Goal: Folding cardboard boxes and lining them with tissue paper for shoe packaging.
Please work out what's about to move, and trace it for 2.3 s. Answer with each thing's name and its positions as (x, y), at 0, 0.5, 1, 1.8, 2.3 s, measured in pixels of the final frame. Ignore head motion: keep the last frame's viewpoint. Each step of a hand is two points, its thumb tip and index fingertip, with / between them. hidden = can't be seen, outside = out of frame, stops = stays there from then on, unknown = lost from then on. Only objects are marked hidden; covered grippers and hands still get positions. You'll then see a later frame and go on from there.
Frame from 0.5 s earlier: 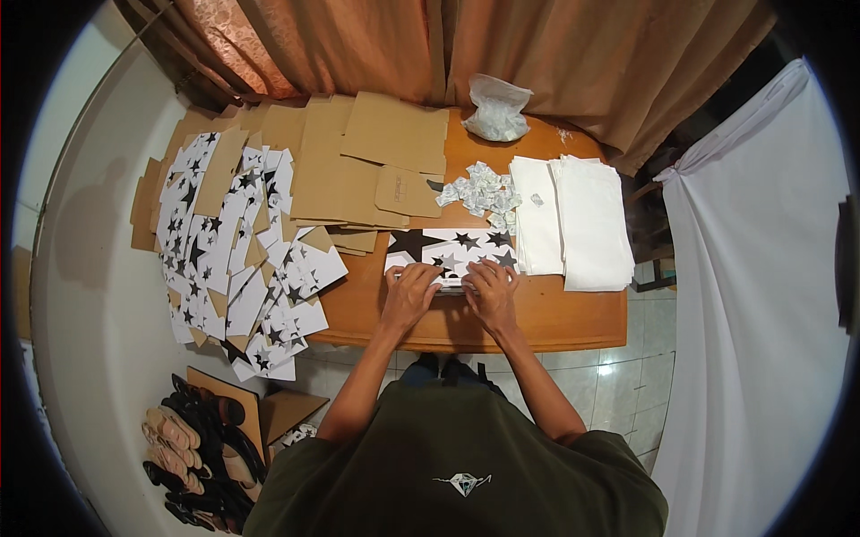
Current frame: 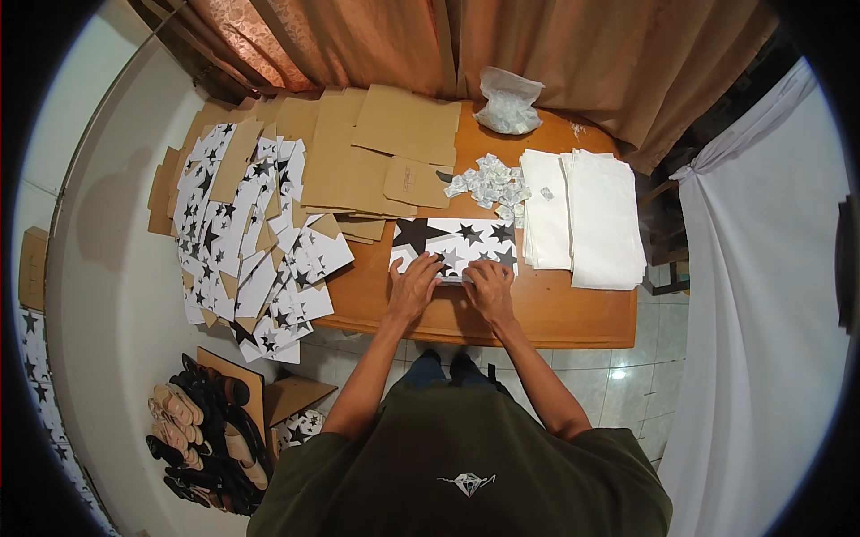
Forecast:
white shoe box with black stars: (454, 250) (436, 236) (434, 234) (437, 228) (436, 224)
left hand: (438, 281)/(440, 265) (422, 268)/(426, 254) (419, 266)/(423, 253) (422, 255)/(426, 244) (422, 251)/(426, 240)
right hand: (466, 284)/(466, 272) (452, 268)/(450, 261) (449, 272)/(447, 260) (446, 279)/(453, 257) (443, 273)/(453, 253)

